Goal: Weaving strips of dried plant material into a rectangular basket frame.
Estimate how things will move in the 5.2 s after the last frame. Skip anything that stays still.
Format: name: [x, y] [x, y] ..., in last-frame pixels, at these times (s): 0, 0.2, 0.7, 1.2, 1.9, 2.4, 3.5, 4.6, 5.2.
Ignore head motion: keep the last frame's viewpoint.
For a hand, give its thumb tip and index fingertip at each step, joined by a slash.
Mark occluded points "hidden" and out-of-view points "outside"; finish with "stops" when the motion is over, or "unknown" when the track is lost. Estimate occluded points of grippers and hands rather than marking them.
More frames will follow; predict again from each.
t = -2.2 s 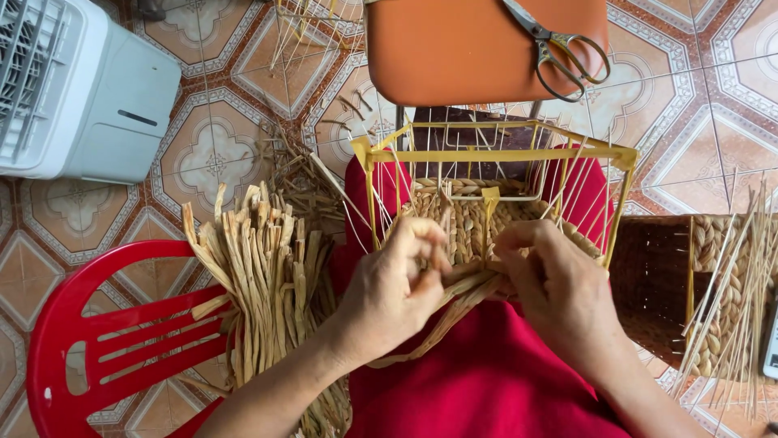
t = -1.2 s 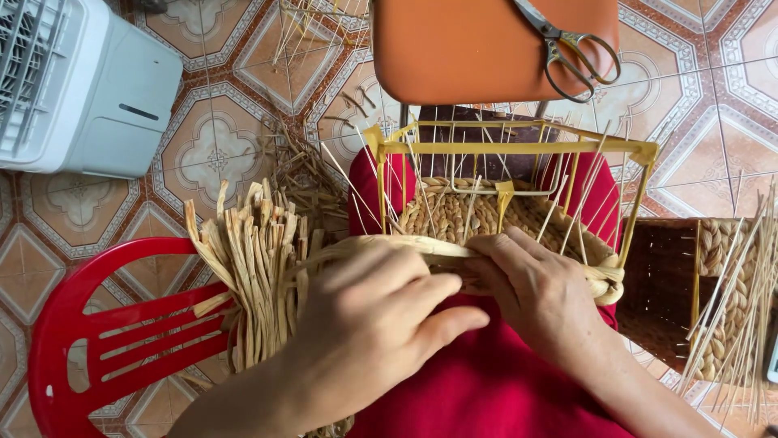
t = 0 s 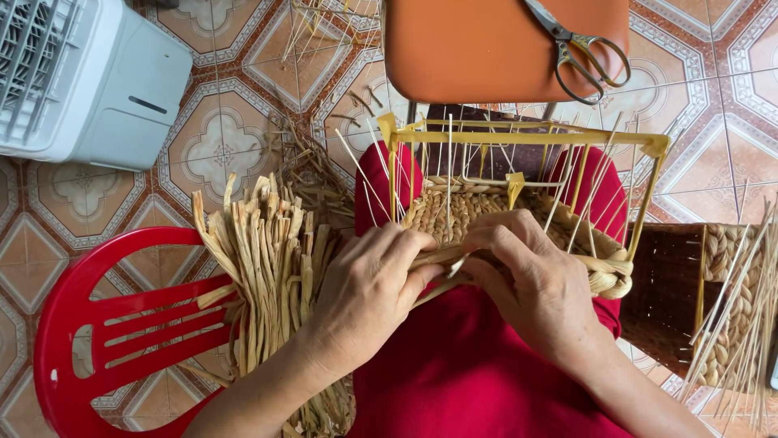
partly woven basket with yellow wire frame: [511, 209] [508, 209] [510, 207] [514, 212] [506, 212] [492, 199] [514, 209] [520, 210] [523, 216]
long twisted dried plant strip: [444, 255] [436, 273] [469, 272] [454, 266] [433, 289] [410, 310] [412, 303] [300, 331] [384, 290]
flat dried plant strip: hidden hidden hidden hidden hidden hidden [367, 248] [435, 253] [407, 255]
left hand: [437, 273]/[424, 252] [410, 269]/[404, 289] [439, 280]/[435, 260] [447, 263]/[439, 267] [435, 272]/[418, 251] [248, 215]/[246, 207] [328, 239]/[334, 230] [442, 310]/[442, 252] [395, 276]/[390, 250]
right hand: [470, 264]/[475, 241] [483, 255]/[484, 244] [513, 254]/[510, 242] [472, 262]/[477, 240] [455, 265]/[458, 251] [535, 264]/[535, 222] [478, 256]/[486, 217] [475, 246]/[483, 234] [441, 274]/[443, 252]

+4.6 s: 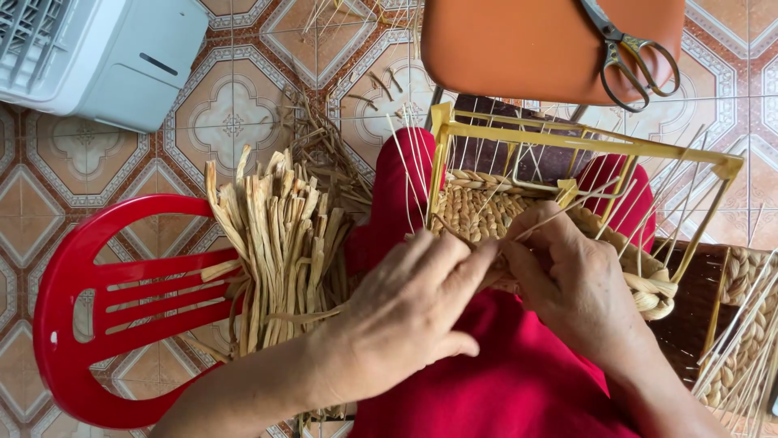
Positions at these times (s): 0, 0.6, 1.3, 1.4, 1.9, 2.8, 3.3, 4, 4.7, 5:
partly woven basket with yellow wire frame: [562, 213] [567, 220] [567, 220] [566, 220] [565, 217] [563, 209] [554, 217] [549, 200] [546, 222] [567, 190]
long twisted dried plant strip: [319, 316] [408, 282] [459, 288] [412, 334] [430, 289] [393, 321] [439, 271] [431, 285] [413, 294] [407, 298]
flat dried plant strip: [468, 249] [441, 249] [437, 227] [445, 223] [411, 197] [404, 238] [359, 241] [399, 229] [405, 225] [408, 223]
left hand: [471, 309]/[479, 249] [431, 270]/[428, 242] [449, 256]/[437, 260] [450, 253]/[436, 262] [453, 241]/[473, 243] [401, 253]/[389, 233] [435, 276]/[424, 255] [445, 4]/outside outside outside
right hand: [510, 246]/[519, 234] [472, 272]/[475, 249] [488, 270]/[491, 252] [489, 272]/[492, 255] [495, 249]/[497, 236] [466, 244]/[476, 237] [463, 250]/[469, 241] [470, 261]/[471, 254] [498, 253]/[488, 265] [595, 221]/[605, 191]

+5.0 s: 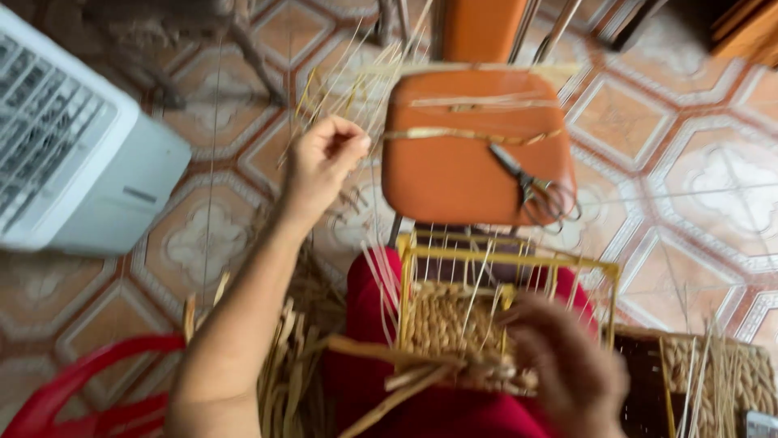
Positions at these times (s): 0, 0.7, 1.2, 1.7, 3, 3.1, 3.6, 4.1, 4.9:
thin pale stick: [399, 67] [377, 422] [558, 294] [482, 238] [410, 311] stops
long twisted dried plant strip: [389, 404] [389, 404] [424, 354] [439, 364] [353, 359] [354, 357] [379, 336] [362, 311] [371, 313]
flat dried plant strip: [377, 352] [377, 352] [377, 352] [377, 352] [355, 356] [351, 355] [365, 361] [381, 367] [368, 370]
left hand: [368, 145]/[365, 149] [312, 405]/[313, 402] [410, 389]/[389, 375] [433, 405]/[411, 400] [401, 249]/[404, 241] [398, 239]/[402, 243] [339, 378]/[345, 380] [394, 390]/[381, 361] [389, 369]/[368, 344]
right hand: [521, 332]/[522, 308] [496, 365]/[488, 340] [581, 289]/[571, 289] [463, 268]/[458, 272] [398, 374]/[402, 352] [395, 377]/[402, 354] [404, 360]/[410, 344] [411, 355]/[407, 335] [408, 362]/[407, 336]

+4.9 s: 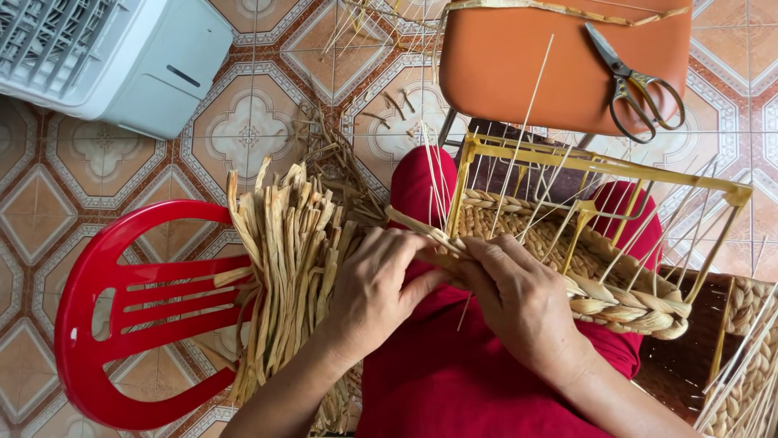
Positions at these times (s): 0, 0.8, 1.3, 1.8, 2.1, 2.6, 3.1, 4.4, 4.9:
partly woven basket with yellow wire frame: [581, 237] [581, 239] [577, 237] [570, 236] [569, 235] [565, 233] [574, 242] [527, 197] [514, 213]
long twisted dried plant strip: [419, 227] [460, 165] [474, 175] [521, 144] [494, 184] [326, 214] [416, 266] [569, 276] [556, 289]
flat dried plant strip: [435, 259] [416, 295] [424, 288] [424, 288] [424, 288] [424, 288] [440, 256] [438, 298] [438, 298]
left hand: [444, 273]/[426, 244] [443, 240]/[457, 212] [427, 244]/[428, 227] [407, 226]/[411, 226] [393, 223]/[392, 219] [356, 234]/[373, 247] [432, 279]/[430, 250] [391, 184]/[403, 167] [397, 195]/[403, 177]
right hand: [466, 268]/[470, 241] [463, 267]/[465, 250] [548, 274]/[534, 263] [524, 311]/[538, 284] [489, 311]/[505, 253] [480, 295]/[487, 251] [473, 262]/[467, 229] [682, 256]/[676, 237] [640, 273]/[632, 258]

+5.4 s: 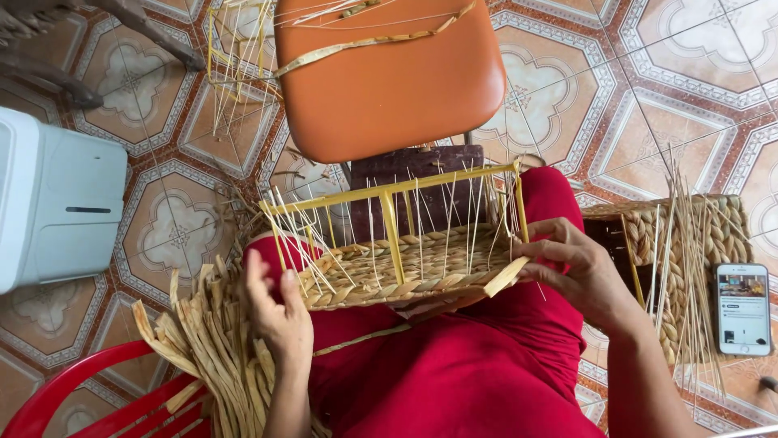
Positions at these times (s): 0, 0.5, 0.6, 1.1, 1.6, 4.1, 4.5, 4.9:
partly woven basket with yellow wire frame: [399, 241] [399, 225] [398, 226] [398, 224] [397, 228] hidden hidden [438, 266]
metal scissors: hidden hidden hidden hidden hidden [562, 163] [549, 106] outside
long twisted dried plant strip: [492, 286] [510, 237] [516, 245] [439, 283] [366, 222] hidden hidden hidden
flat dried plant strip: [389, 331] [476, 279] [482, 277] [355, 332] [478, 286] hidden hidden hidden
left hand: [284, 271]/[267, 252] [487, 239]/[492, 241] [491, 247]/[499, 247] [529, 264]/[535, 237] [466, 267]/[454, 258] unknown
right hand: [520, 275]/[512, 253] [529, 241]/[521, 232] [532, 242]/[522, 232] [529, 239]/[523, 231] [521, 251]/[517, 241] [538, 172]/[547, 157] [537, 130]/[565, 124] [575, 36]/outside

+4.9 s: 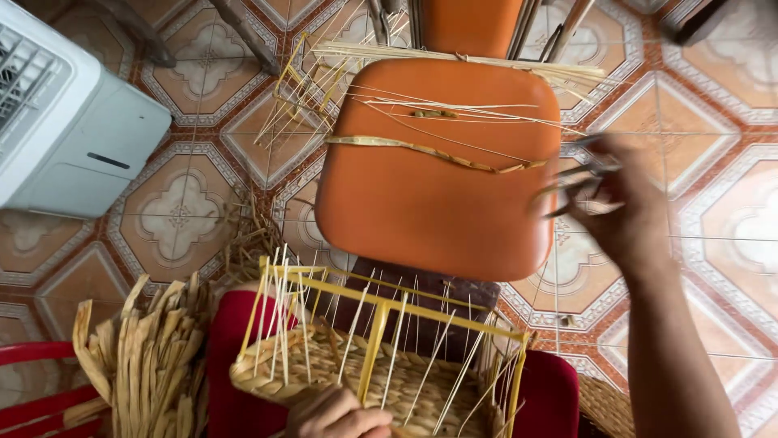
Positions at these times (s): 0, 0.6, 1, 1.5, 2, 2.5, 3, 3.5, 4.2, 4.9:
partly woven basket with yellow wire frame: [379, 359] [359, 398] [348, 368] [366, 357] [373, 345] [367, 358] [377, 340] [370, 356] stops
metal scissors: [590, 180] [371, 299] stops
long twisted dried plant strip: hidden outside [370, 381] [370, 381] [385, 381] [348, 347] [389, 386] [434, 430] outside [366, 337]
flat dried plant strip: hidden outside outside outside [266, 409] [356, 382] [342, 405] [370, 351] outside hidden
left hand: [385, 425]/[376, 418] outside outside outside outside [463, 384]/[462, 361] [442, 411]/[475, 418] outside outside outside
right hand: [567, 200]/[593, 146] [491, 249]/[486, 217] [544, 413]/[535, 391] [507, 423]/[501, 403] [461, 423]/[462, 405] [481, 421]/[478, 416] [485, 404]/[484, 404] [462, 409]/[465, 401] [456, 409]/[458, 392] [436, 434]/[441, 414]

